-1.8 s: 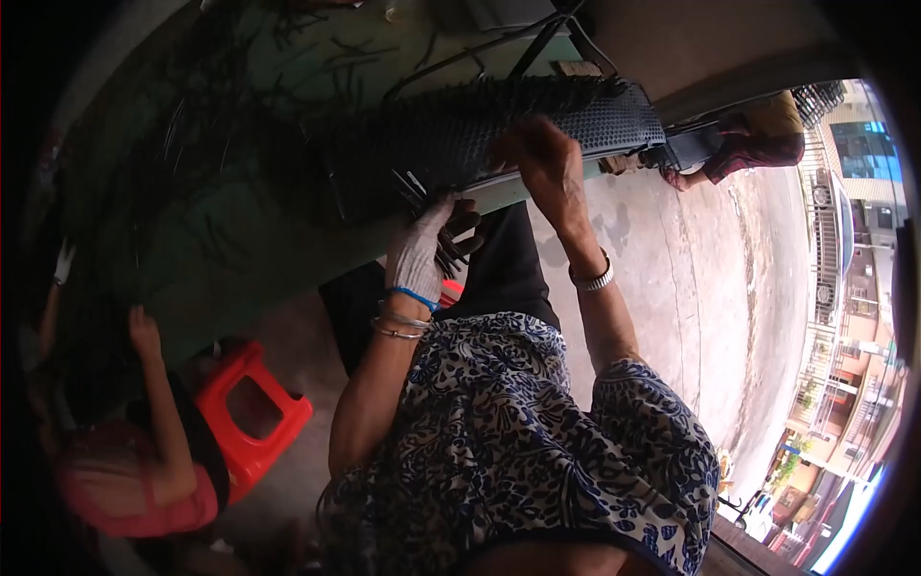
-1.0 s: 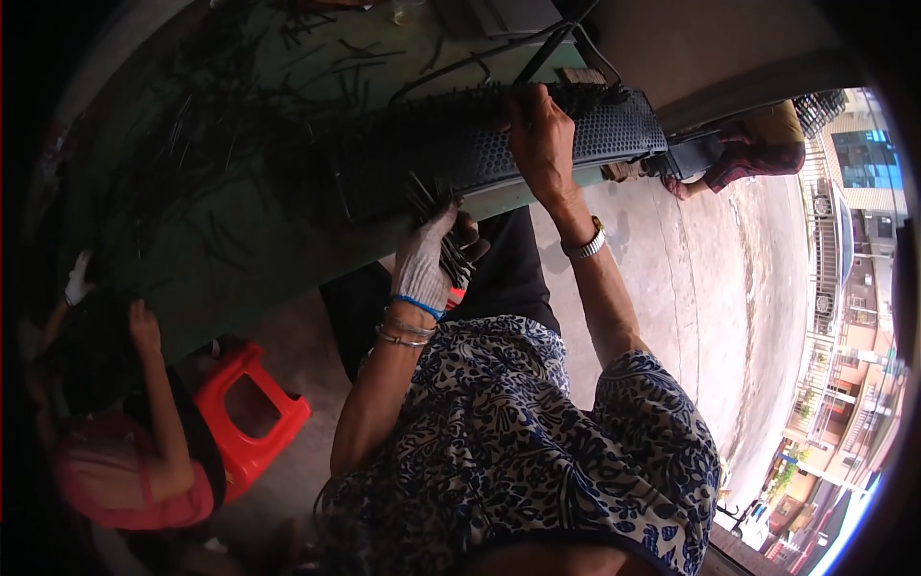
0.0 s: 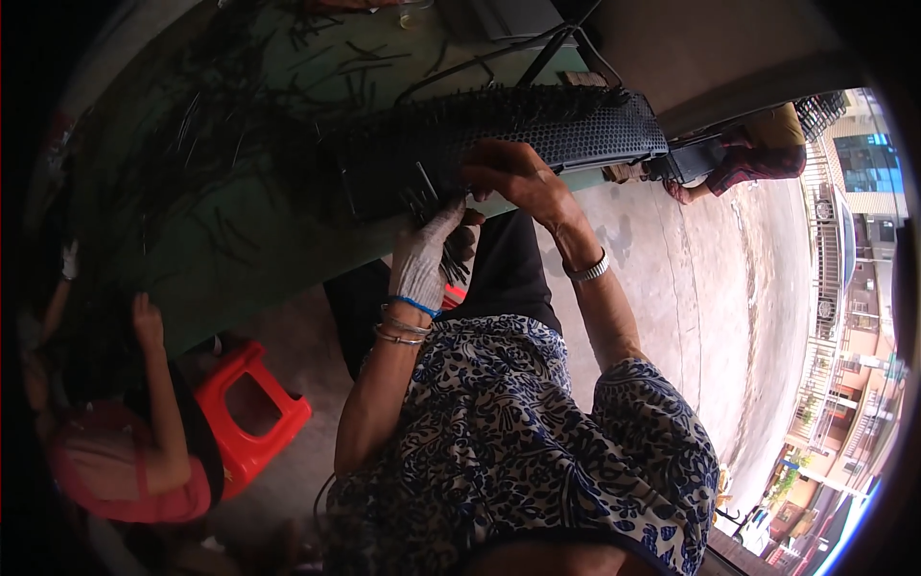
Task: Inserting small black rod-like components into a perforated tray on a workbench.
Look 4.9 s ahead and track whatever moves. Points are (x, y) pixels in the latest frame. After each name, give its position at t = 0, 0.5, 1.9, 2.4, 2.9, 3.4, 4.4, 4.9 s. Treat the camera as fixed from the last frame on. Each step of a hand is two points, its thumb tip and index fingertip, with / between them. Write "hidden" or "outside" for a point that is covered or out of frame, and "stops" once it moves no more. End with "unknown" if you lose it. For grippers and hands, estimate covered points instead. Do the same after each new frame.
left hand: (459, 199)/(467, 203) (459, 196)/(469, 200) (442, 204)/(451, 210) (443, 203)/(454, 212) (446, 205)/(456, 214) (444, 208)/(452, 221) stops
right hand: (468, 172)/(463, 172) (472, 168)/(474, 170) (509, 98)/(510, 94) (506, 96)/(504, 93) (499, 96)/(497, 91) (500, 101)/(498, 99) (499, 92)/(498, 84) (494, 94)/(493, 90)

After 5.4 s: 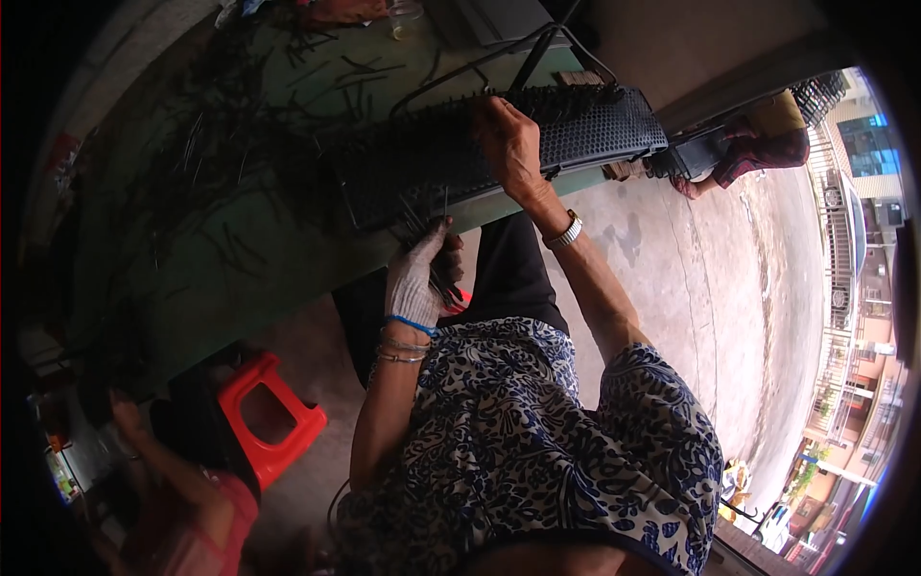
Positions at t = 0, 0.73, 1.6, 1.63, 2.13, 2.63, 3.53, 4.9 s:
bundle of small black rods: (433, 252) (439, 242) (446, 237) (446, 239) (450, 235) (447, 237) (456, 235) (463, 237)
left hand: (441, 220)/(450, 232) (441, 209)/(451, 208) (459, 204)/(467, 217) (460, 204)/(467, 217) (462, 204)/(472, 214) (458, 207)/(466, 211) (472, 206)/(482, 216) (486, 206)/(486, 216)
right hand: (476, 113)/(476, 106) (505, 126)/(512, 118) (483, 150)/(481, 136) (479, 159)/(478, 147) (510, 113)/(514, 111) (503, 116)/(505, 111) (488, 145)/(488, 131) (488, 148)/(487, 138)

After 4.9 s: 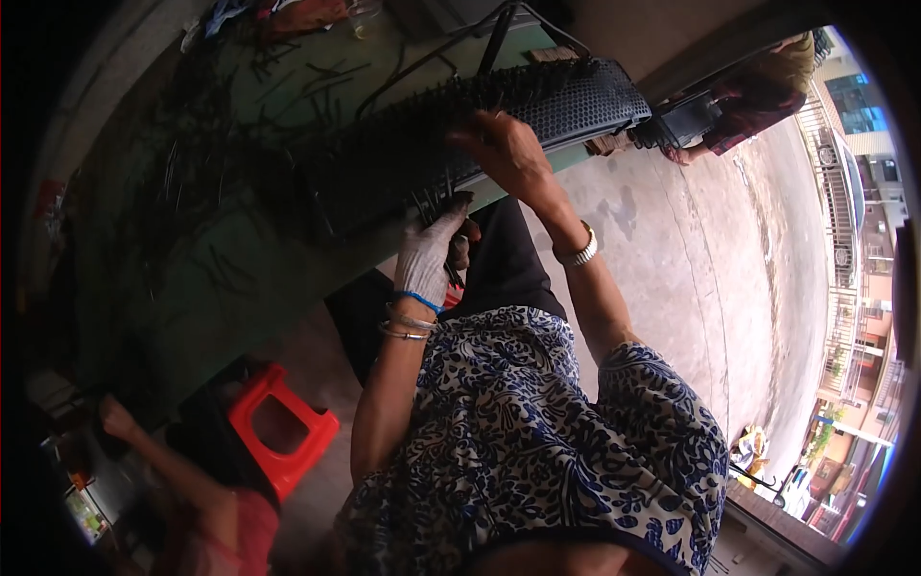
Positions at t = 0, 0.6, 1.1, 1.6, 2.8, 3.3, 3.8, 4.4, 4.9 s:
bundle of small black rods: (443, 233) (432, 234) (430, 239) (429, 237) (427, 233) (427, 234) (426, 237) stops
left hand: (463, 200)/(465, 209) (430, 194)/(440, 193) (432, 196)/(445, 201) (430, 196)/(439, 199) (433, 196)/(439, 204) (430, 198)/(440, 202) (432, 200)/(441, 205) (426, 196)/(441, 210) (424, 194)/(439, 210)
right hand: (459, 140)/(458, 129) (463, 100)/(465, 96) (439, 108)/(434, 97) (440, 148)/(433, 142) (445, 157)/(442, 157) (460, 100)/(464, 96) (447, 142)/(440, 127) (428, 100)/(431, 96) (430, 156)/(419, 144)

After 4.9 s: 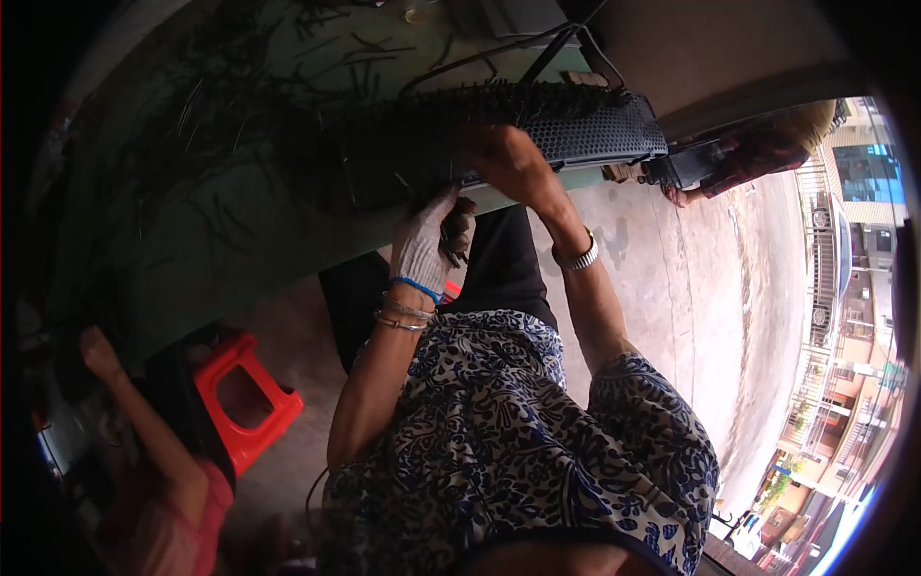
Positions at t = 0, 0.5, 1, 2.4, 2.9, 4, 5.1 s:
bundle of small black rods: (440, 225) (443, 225) (438, 220) (448, 216) (453, 221) (443, 218) (430, 209)
right hand: (465, 147)/(456, 134) (492, 100)/(492, 96) (470, 139)/(469, 124) (481, 170)/(475, 167) (507, 111)/(513, 104) (481, 143)/(478, 134) (451, 112)/(452, 100)

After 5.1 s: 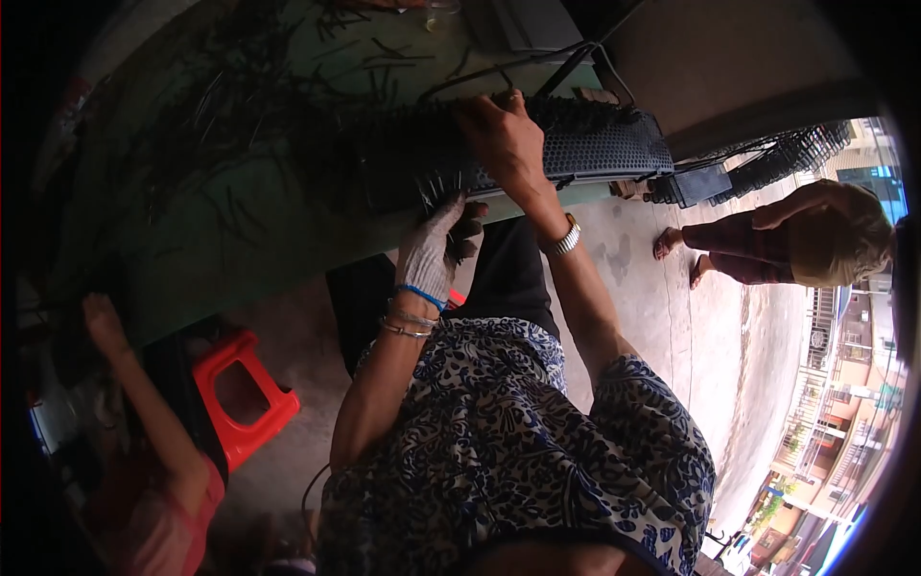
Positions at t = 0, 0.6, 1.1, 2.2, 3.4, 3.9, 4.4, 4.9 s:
bundle of small black rods: (442, 213) (432, 212) (444, 223) (446, 211) (454, 210) (457, 212) stops
right hand: (467, 120)/(469, 109) (493, 142)/(491, 136) (499, 112)/(506, 108) (475, 178)/(468, 169) (486, 173)/(483, 169) (527, 112)/(531, 111) (505, 120)/(506, 114) (507, 163)/(501, 163)

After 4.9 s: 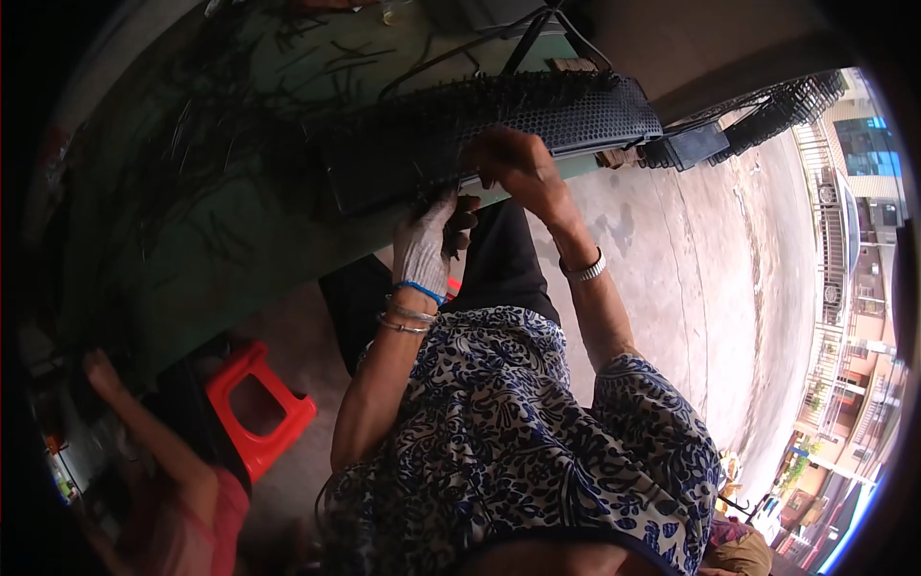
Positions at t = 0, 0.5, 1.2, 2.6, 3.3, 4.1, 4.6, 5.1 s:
bundle of small black rods: (437, 202) (442, 202) (450, 195) (459, 193) (472, 193) hidden hidden hidden
left hand: (451, 187)/(458, 189) (457, 190)/(462, 191) (465, 182)/(472, 183) (474, 184)/(484, 187) (494, 187)/(503, 195) (477, 186)/(490, 194) (487, 186)/(504, 195) (498, 198)/(506, 204)
right hand: (479, 150)/(474, 150) (483, 117)/(486, 112) (518, 114)/(524, 107) (502, 109)/(506, 104) (490, 175)/(482, 165) (522, 101)/(524, 97) (505, 111)/(504, 88) (560, 126)/(559, 121)

